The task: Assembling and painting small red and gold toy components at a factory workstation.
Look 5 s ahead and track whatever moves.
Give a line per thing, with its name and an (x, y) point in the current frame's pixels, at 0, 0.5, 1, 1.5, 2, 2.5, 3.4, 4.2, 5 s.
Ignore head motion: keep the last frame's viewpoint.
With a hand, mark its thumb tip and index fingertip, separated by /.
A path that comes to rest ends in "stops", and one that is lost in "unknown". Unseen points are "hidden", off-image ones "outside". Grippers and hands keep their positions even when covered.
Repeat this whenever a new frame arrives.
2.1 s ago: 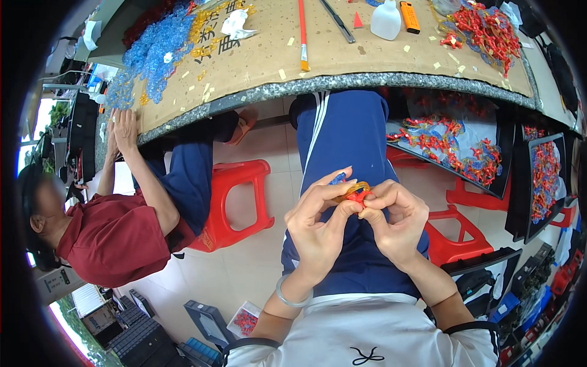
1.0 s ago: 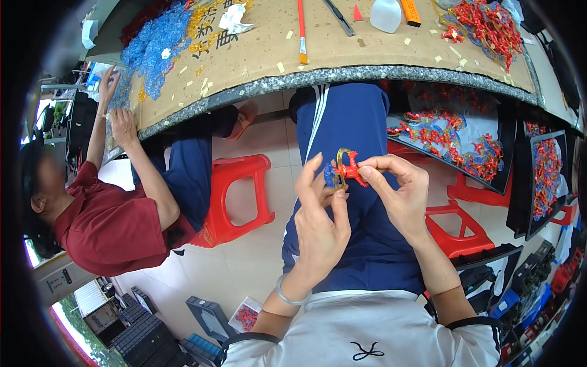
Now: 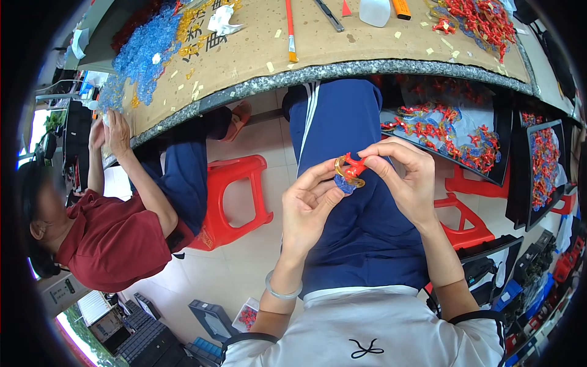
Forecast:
red toy figure with gold rings and blue base: (349, 172) (353, 175) (342, 171) (342, 174) (348, 181) (347, 179) (286, 177) (338, 171) (332, 167)
red-handled paintbrush: (290, 24) (290, 24) (290, 24) (290, 24) (290, 24) (290, 24) (299, 19) (454, 149) (388, 200)
left hand: (345, 187)/(339, 160) (354, 189)/(350, 157) (330, 187)/(337, 154) (334, 187)/(330, 151) (336, 186)/(345, 158) (336, 193)/(339, 153) (302, 197)/(280, 159) (355, 197)/(335, 155) (341, 178)/(313, 149)
right hand: (369, 159)/(366, 152) (359, 153)/(354, 147) (363, 152)/(348, 143) (364, 157)/(360, 151) (369, 161)/(363, 161) (369, 160)/(361, 161) (301, 33)/(312, 30) (390, 169)/(394, 160) (346, 168)/(364, 162)

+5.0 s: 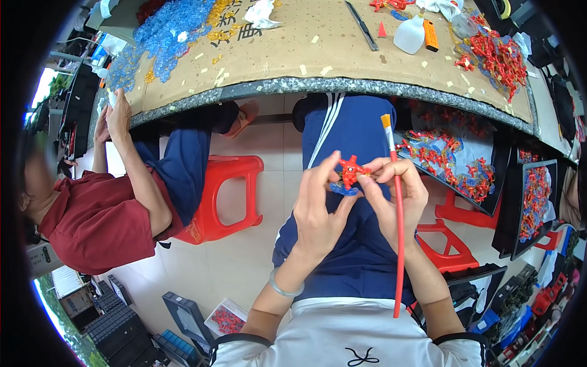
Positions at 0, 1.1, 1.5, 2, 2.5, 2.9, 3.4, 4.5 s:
red toy figure with gold rings and blue base: (349, 176) (344, 174) (352, 177) (352, 191) (356, 193) (350, 193) (349, 190) (346, 183)
red-handled paintbrush: (400, 213) (438, 196) (417, 206) (419, 192) (421, 186) (420, 194) (422, 192) (424, 211)
left hand: (353, 189)/(335, 156) (348, 191)/(343, 161) (353, 191)/(347, 158) (349, 200)/(337, 163) (352, 201)/(339, 164) (345, 196)/(338, 167) (347, 199)/(336, 162) (341, 191)/(333, 159)
right hand: (362, 179)/(381, 176) (407, 166)/(402, 157) (371, 171)/(386, 168) (358, 174)/(380, 170) (361, 174)/(386, 170) (355, 173)/(382, 171) (356, 172)/(384, 170) (374, 183)/(397, 188)

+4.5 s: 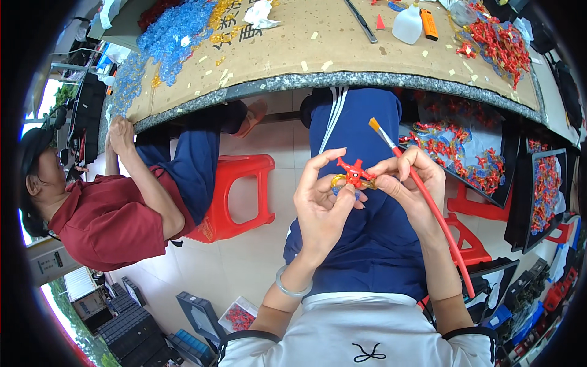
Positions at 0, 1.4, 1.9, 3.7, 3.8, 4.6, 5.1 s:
red toy figure with gold rings and blue base: (353, 176) (360, 185) (367, 193) (334, 175) stops
red-handled paintbrush: (431, 202) (440, 196) (452, 179) (445, 171) (455, 166) (451, 184) (456, 190)
left hand: (349, 184)/(340, 153) (356, 192)/(343, 152) (345, 175)/(372, 163) (344, 178)/(329, 158) (344, 178)/(326, 157) (343, 180)/(323, 158) (349, 182)/(336, 160)
right hand: (380, 176)/(404, 180) (377, 167)/(398, 173) (386, 163)/(410, 165) (405, 148)/(390, 137) (415, 172)/(392, 155) (382, 196)/(379, 178) (379, 194)/(378, 180)

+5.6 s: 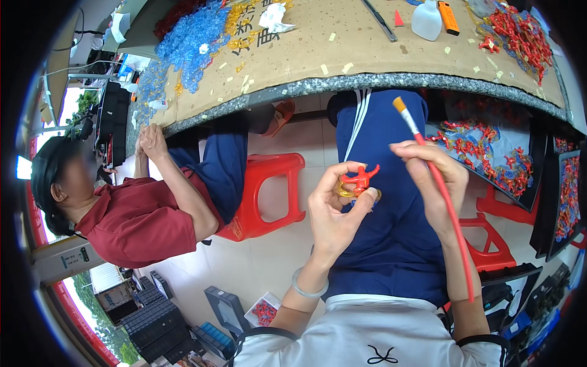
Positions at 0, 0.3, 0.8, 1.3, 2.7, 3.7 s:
red toy figure with gold rings and blue base: (359, 183) (372, 184) (383, 194) (377, 190) (418, 106) (380, 104)
red-handled paintbrush: (443, 193) (436, 191) (434, 183) (432, 171) (321, 32) (321, 32)
left hand: (372, 192)/(363, 167) (376, 184)/(369, 164) (364, 187)/(366, 186) (356, 186)/(358, 187) (407, 108)/(402, 115) (368, 117)/(357, 78)
right hand: (407, 162)/(403, 156) (388, 167)/(396, 164) (385, 170)/(400, 167) (388, 151)/(385, 145) (418, 121)/(417, 75) (443, 53)/(465, 30)

